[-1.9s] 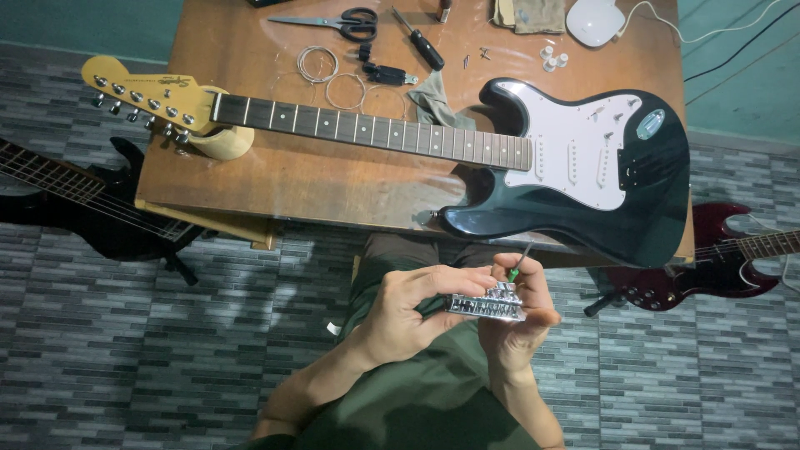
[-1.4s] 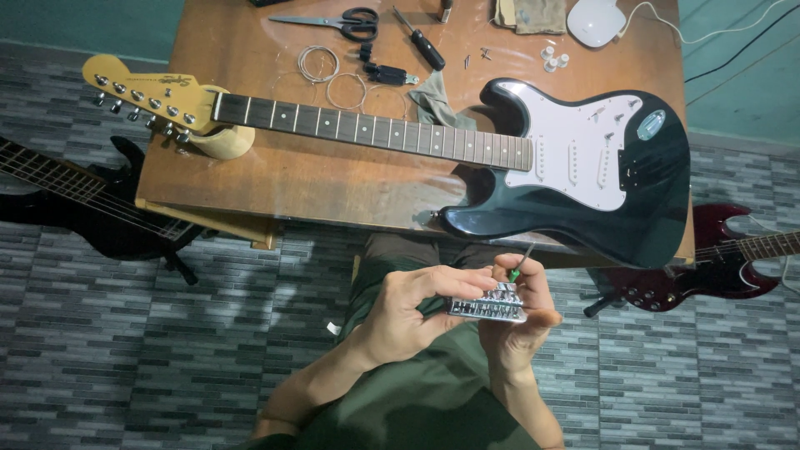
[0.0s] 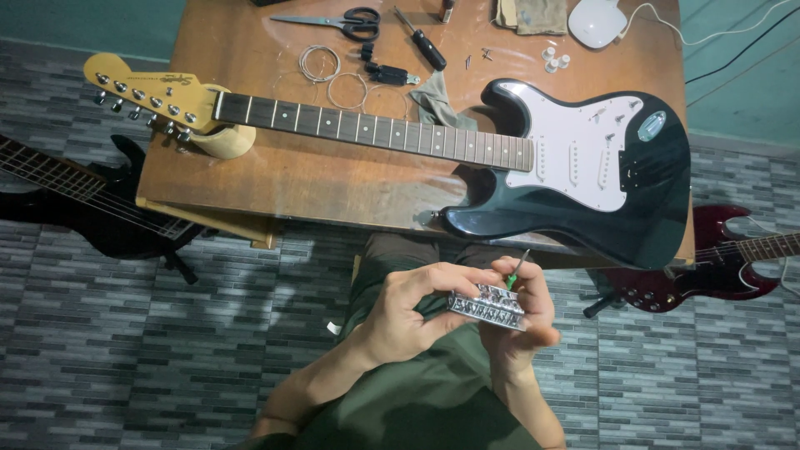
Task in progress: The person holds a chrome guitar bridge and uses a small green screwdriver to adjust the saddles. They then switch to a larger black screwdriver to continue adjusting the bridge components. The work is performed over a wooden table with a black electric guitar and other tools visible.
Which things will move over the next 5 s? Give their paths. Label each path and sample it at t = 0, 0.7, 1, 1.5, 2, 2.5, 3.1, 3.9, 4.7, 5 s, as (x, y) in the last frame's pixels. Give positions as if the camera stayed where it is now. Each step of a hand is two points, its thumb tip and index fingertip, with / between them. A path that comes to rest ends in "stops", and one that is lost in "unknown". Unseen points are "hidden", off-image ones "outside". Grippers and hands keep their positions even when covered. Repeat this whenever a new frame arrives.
chrome guitar bridge: (488, 307) (485, 322) (485, 323) (483, 321) (476, 294) (477, 308) (431, 280) (428, 282) (428, 282) (433, 288)
small green screwdriver: (512, 278) (527, 309) (527, 313) (526, 310) (516, 284) (532, 298) (486, 310) (467, 307) (474, 315) (477, 308)
left hand: (485, 315)/(481, 298) (476, 355)/(473, 298) (471, 358)/(472, 297) (473, 359)/(468, 296) (472, 318)/(477, 260) (472, 332)/(490, 264) (419, 282)/(447, 222) (424, 295)/(453, 237) (425, 297)/(454, 244) (428, 293)/(468, 249)
right hand: (567, 344)/(501, 261) (514, 345)/(514, 302) (515, 347)/(513, 305) (514, 345)/(511, 304) (537, 333)/(505, 277) (531, 310)/(521, 294) (489, 312)/(484, 292) (474, 306)/(473, 300) (482, 321)/(476, 303) (481, 312)/(484, 306)

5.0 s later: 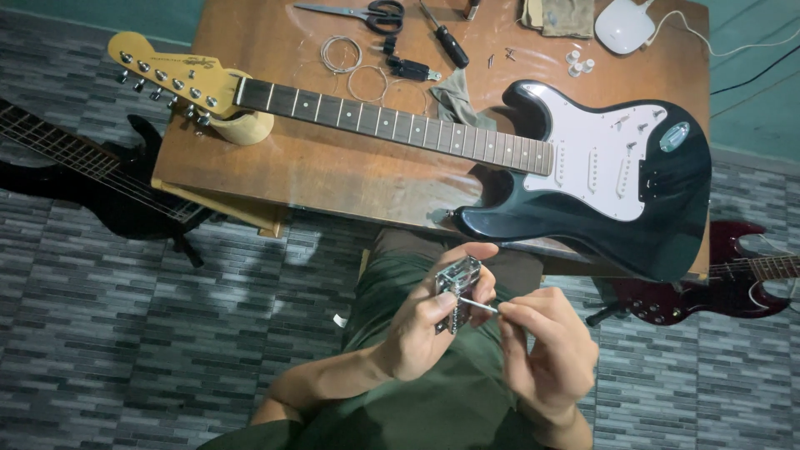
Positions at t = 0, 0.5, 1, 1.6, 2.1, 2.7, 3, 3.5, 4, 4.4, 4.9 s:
chrome guitar bridge: (456, 290) (461, 293) (461, 290) (462, 286) (465, 298) (465, 299) (466, 293) (461, 290) (471, 304) stops
small green screwdriver: (500, 312) (503, 308) (505, 311) (501, 327) (528, 326) (528, 322) (525, 329) (516, 353) (521, 343) (544, 327) (531, 319)
left hand: (452, 295)/(492, 252) (457, 300)/(499, 258) (457, 298)/(496, 257) (460, 302)/(487, 252) (459, 303)/(503, 265) (458, 304)/(506, 269) (460, 304)/(501, 263) (462, 311)/(485, 259) (472, 326)/(496, 272) (457, 304)/(500, 267) (460, 308)/(507, 273)
right hand: (503, 317)/(506, 311) (507, 305)/(510, 306) (514, 312)/(512, 310) (504, 339)/(503, 325) (526, 334)/(541, 324) (527, 320)/(536, 322) (530, 327)/(532, 330) (518, 357)/(522, 347) (511, 356)/(528, 347) (547, 331)/(554, 319) (524, 319)/(529, 313)

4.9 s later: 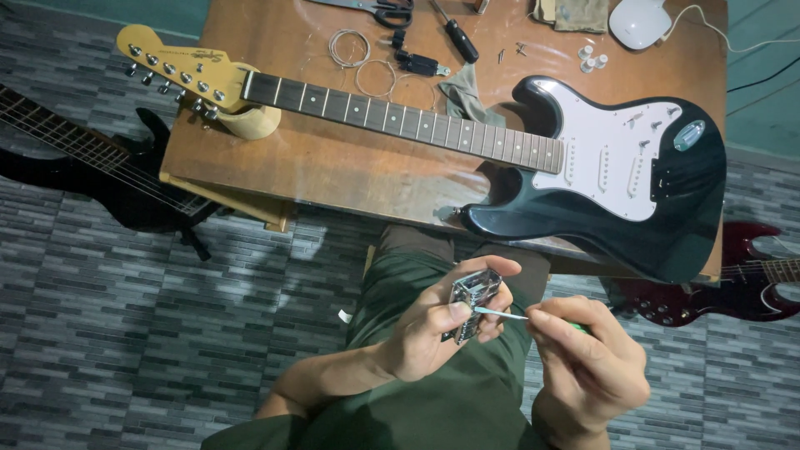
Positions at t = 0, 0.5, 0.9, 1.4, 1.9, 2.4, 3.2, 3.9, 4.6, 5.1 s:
small green screwdriver: (538, 320) (523, 326) (528, 338) (539, 339) (539, 334) (539, 353) (530, 338) (524, 338) (521, 356) (537, 350)
left hand: (466, 307)/(514, 272) (474, 313)/(513, 270) (473, 313)/(505, 266) (470, 317)/(520, 271) (470, 318)/(519, 272) (475, 317)/(515, 270) (466, 310)/(512, 257) (457, 299)/(506, 253) stops
right hand: (530, 319)/(536, 313) (532, 324)/(530, 325) (535, 349)/(526, 331) (541, 342)/(550, 338) (544, 338)/(548, 333) (552, 358)/(544, 344) (535, 344)/(553, 329) (525, 346)/(536, 342) (529, 362)/(534, 351) (542, 356)/(544, 350)

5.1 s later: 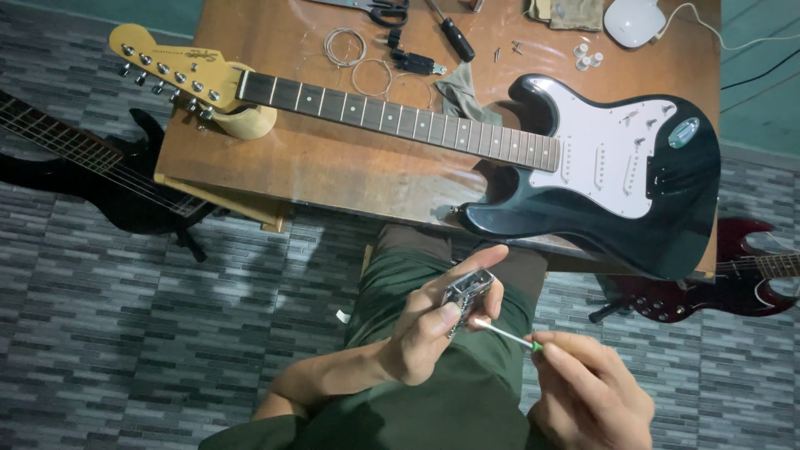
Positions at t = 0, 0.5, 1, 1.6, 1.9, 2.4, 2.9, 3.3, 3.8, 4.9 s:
chrome guitar bridge: (468, 297) (467, 297) (465, 291) (461, 277) (472, 284) (482, 290) (487, 291) (491, 289) (485, 283) (484, 276)
small green screwdriver: (535, 346) (520, 333) (509, 340) (492, 348) (544, 328) (547, 322) (544, 319) (507, 329) (547, 326) (495, 312)
left hand: (456, 305)/(499, 250) (457, 304)/(504, 252) (458, 308)/(483, 242) (460, 297)/(475, 225) (465, 286)/(504, 230) (477, 296)/(518, 245) (480, 298)/(517, 246) (483, 304)/(510, 241) (481, 283)/(523, 239) (479, 288)/(501, 226)
right hand: (540, 353)/(542, 347) (528, 339)/(526, 335) (514, 353)/(512, 344) (498, 354)/(492, 351) (553, 334)/(550, 325) (528, 311)/(527, 303) (536, 318)/(529, 302) (505, 336)/(507, 321) (538, 321)/(527, 302) (494, 321)/(487, 306)

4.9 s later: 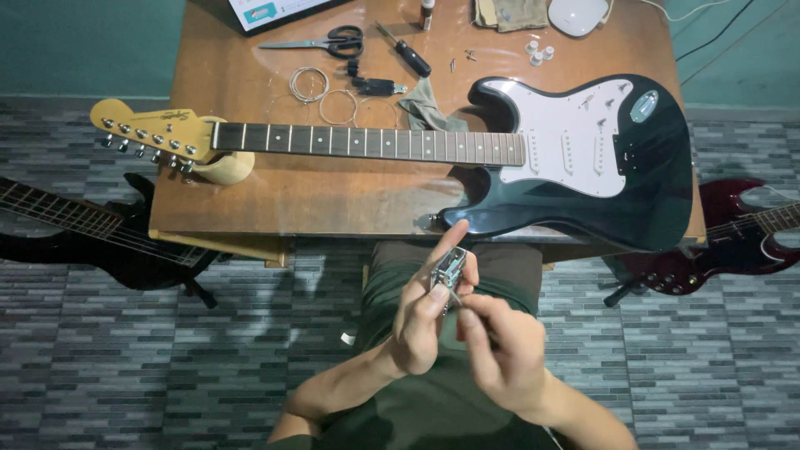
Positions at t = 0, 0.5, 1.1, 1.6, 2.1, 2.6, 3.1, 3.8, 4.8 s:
chrome guitar bridge: (448, 275) (458, 283) (454, 298) (445, 308) (443, 320) (413, 278) (409, 270) (372, 238) (394, 280)
small green screwdriver: (466, 309) (495, 277) (490, 283) (492, 317) (482, 313) (462, 158) (453, 87) hidden (402, 89)
large black screwdriver: (405, 50) (405, 50) (405, 50) (405, 50) (405, 50) (405, 50) (405, 50) (392, 42) (528, 302)
left hand: (441, 287)/(459, 226) (456, 306)/(478, 238) (449, 283)/(478, 273) (446, 301)/(464, 294) (444, 316)/(459, 303) (409, 257)/(418, 249) (406, 245)/(416, 240) (364, 218)/(385, 212) (394, 289)/(422, 262)
right hand: (466, 317)/(459, 304) (467, 287)/(481, 286) (487, 286)/(484, 286) (492, 318)/(475, 302) (493, 317)/(475, 302) (495, 210)/(479, 193) (464, 99)/(466, 93) (413, 61)/(415, 49) (585, 324)/(588, 296)

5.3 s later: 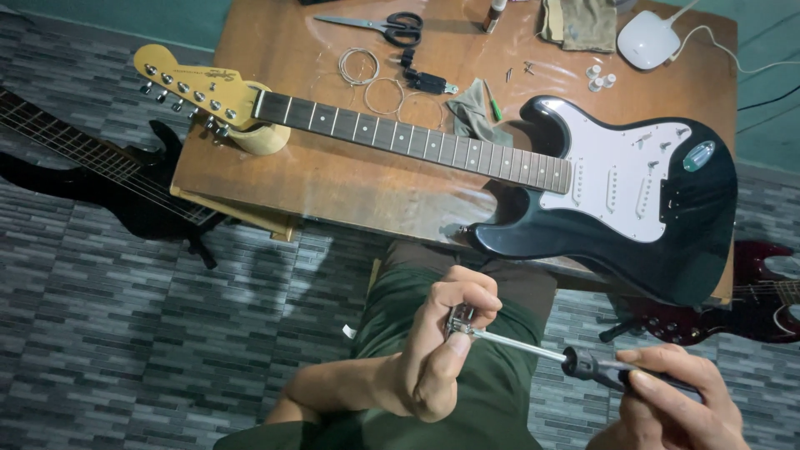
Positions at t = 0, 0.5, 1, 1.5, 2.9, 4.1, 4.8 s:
chrome guitar bridge: (459, 321) (455, 314) (460, 324) (468, 332) (473, 337) (474, 330) (472, 339)
large black screwdriver: (580, 364) (574, 378) (581, 389) (595, 390) (599, 403) (591, 397) (594, 420)
left hand: (462, 333)/(490, 309) (456, 327)/(485, 303) (463, 335)/(492, 311) (471, 343)/(502, 316) (477, 352)/(511, 322) (469, 340)/(513, 311) (473, 354)/(511, 322)
right hand: (634, 370)/(631, 371) (616, 425)/(625, 385) (631, 398)/(652, 385) (703, 403)/(667, 386) (725, 417)/(660, 400) (670, 425)/(634, 384) (761, 420)/(717, 400)

